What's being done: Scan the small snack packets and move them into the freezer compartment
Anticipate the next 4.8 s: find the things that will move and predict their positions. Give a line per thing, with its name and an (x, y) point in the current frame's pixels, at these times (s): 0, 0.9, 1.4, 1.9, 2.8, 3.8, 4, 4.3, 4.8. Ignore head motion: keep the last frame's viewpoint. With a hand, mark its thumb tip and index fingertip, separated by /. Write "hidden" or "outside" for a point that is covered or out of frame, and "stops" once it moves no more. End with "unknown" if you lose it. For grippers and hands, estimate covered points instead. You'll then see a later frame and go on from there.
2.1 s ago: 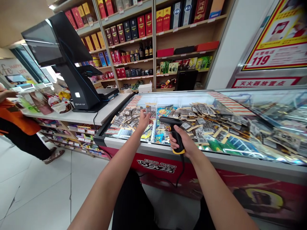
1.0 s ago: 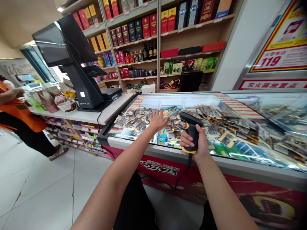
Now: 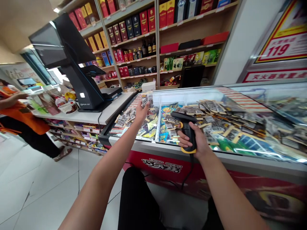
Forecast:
black and yellow barcode scanner: (188, 128) (181, 131) (192, 127) (192, 126) (189, 127) (185, 129) (191, 126) stops
small dark snack packet: (146, 100) (156, 112) (158, 109) (173, 107) hidden hidden hidden hidden hidden
small dark snack packet: hidden hidden hidden hidden (154, 99) (157, 107) (158, 107) (172, 108) hidden
left hand: (149, 102)/(147, 103) (157, 113)/(155, 112) (158, 111)/(155, 109) (170, 109)/(168, 107) (151, 103)/(150, 101) (155, 110)/(152, 108) (157, 107)/(154, 105) (169, 107)/(169, 106) (154, 110)/(151, 108)
right hand: (188, 123)/(181, 128) (179, 125)/(174, 131) (193, 120)/(186, 125) (194, 121)/(187, 125) (190, 122)/(182, 126) (186, 122)/(179, 128) (192, 120)/(185, 125) stops

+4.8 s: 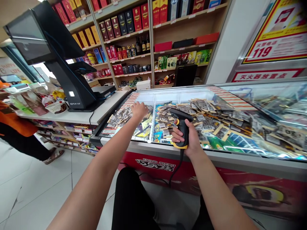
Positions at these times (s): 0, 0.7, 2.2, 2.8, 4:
black and yellow barcode scanner: (182, 125) (183, 125) (171, 132) (176, 129) (181, 127)
left hand: (148, 109)/(144, 107) (143, 117)/(143, 114) (144, 109)/(143, 106) unknown
right hand: (184, 119)/(177, 124) (184, 120)/(177, 124) (169, 125)/(165, 132) (178, 123)/(170, 129) (183, 120)/(175, 126)

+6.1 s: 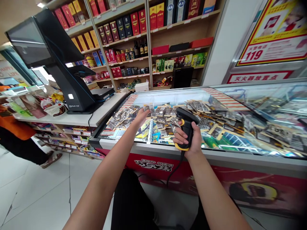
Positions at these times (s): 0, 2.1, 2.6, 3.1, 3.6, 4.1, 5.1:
black and yellow barcode scanner: (187, 125) (170, 130) (171, 129) (171, 130) (186, 125) (184, 125) (182, 126)
small dark snack packet: hidden (147, 115) (148, 114) (149, 115) (151, 111) (170, 106) hidden
left hand: (153, 110)/(152, 108) (147, 119)/(144, 112) (148, 120)/(146, 112) (147, 120)/(145, 113) (148, 110)/(147, 107) (168, 108)/(167, 107) (117, 123)/(112, 121)
right hand: (190, 122)/(180, 125) (170, 125)/(164, 130) (172, 125)/(166, 131) (170, 125)/(165, 131) (190, 121)/(180, 125) (188, 120)/(180, 124) (184, 120)/(177, 125)

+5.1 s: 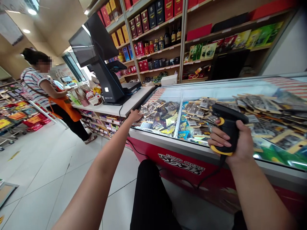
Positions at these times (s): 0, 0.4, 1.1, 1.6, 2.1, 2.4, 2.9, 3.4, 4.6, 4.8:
black and yellow barcode scanner: (228, 126) (223, 125) (216, 126) (214, 128) (231, 126) (233, 127) (231, 126) (229, 125) (206, 130) (215, 128)
small dark snack packet: (142, 113) (148, 109) (174, 113) (177, 110) (183, 102) (208, 101) hidden hidden hidden hidden
small dark snack packet: hidden hidden hidden hidden hidden hidden hidden (142, 109) (176, 107) (175, 105)
left hand: (143, 115)/(139, 114) (144, 103)/(143, 107) (182, 114)/(176, 110) (181, 115)/(174, 115) (183, 103)/(180, 100) (206, 100)/(203, 96) (167, 106)/(162, 103) (143, 111)/(140, 109) (173, 109)/(172, 104) (172, 109)/(173, 104)
right hand: (233, 119)/(221, 124) (226, 119)/(216, 123) (212, 122)/(208, 125) (211, 122)/(206, 127) (231, 124)/(222, 125) (233, 124)/(225, 125) (230, 123)/(223, 124) (228, 124)/(223, 124) (200, 123)/(199, 129) (213, 123)/(206, 127)

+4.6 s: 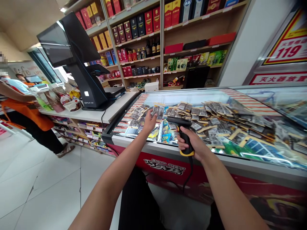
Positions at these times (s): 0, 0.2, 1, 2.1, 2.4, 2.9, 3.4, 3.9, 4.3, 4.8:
black and yellow barcode scanner: (183, 133) (190, 131) (199, 129) (182, 133) (182, 133) (199, 128) (198, 130) (196, 130) (195, 130) (182, 133)
small dark snack packet: hidden hidden hidden (153, 114) (151, 114) (167, 104) hidden hidden hidden hidden
small dark snack packet: hidden hidden hidden hidden hidden hidden hidden hidden (143, 117) (155, 113)
left hand: (156, 114)/(155, 110) (154, 114)/(155, 109) (160, 108)/(156, 104) (152, 111)/(149, 106) (150, 111)/(147, 106) (165, 100)/(162, 98) (188, 101)/(188, 97) (142, 121)/(137, 116) (145, 115)/(143, 114) (153, 108)/(152, 107)
right hand: (178, 127)/(177, 132) (188, 127)/(183, 130) (199, 126)/(194, 126) (177, 126)/(176, 133) (177, 126)/(175, 133) (200, 126)/(193, 128) (198, 125)/(191, 127) (195, 125)/(189, 128) (194, 126)/(189, 129) (178, 126)/(179, 134)

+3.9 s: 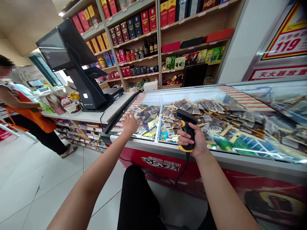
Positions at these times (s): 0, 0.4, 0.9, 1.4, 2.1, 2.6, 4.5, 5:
black and yellow barcode scanner: (188, 127) (187, 127) (175, 131) (173, 132) (189, 129) (187, 128) (176, 131) (176, 130)
small dark snack packet: hidden (140, 116) (151, 112) (151, 113) (180, 97) hidden hidden hidden
left hand: (139, 120)/(135, 115) (141, 115)/(140, 114) (149, 108)/(149, 106) (147, 110)/(146, 107) (179, 95)/(178, 92) (162, 100)/(160, 100) (148, 112)/(147, 107) unknown
right hand: (186, 123)/(182, 126) (185, 124)/(181, 127) (171, 124)/(173, 132) (167, 126)/(169, 132) (189, 125)/(183, 127) (187, 124)/(182, 127) (173, 124)/(172, 130) (174, 123)/(171, 129)

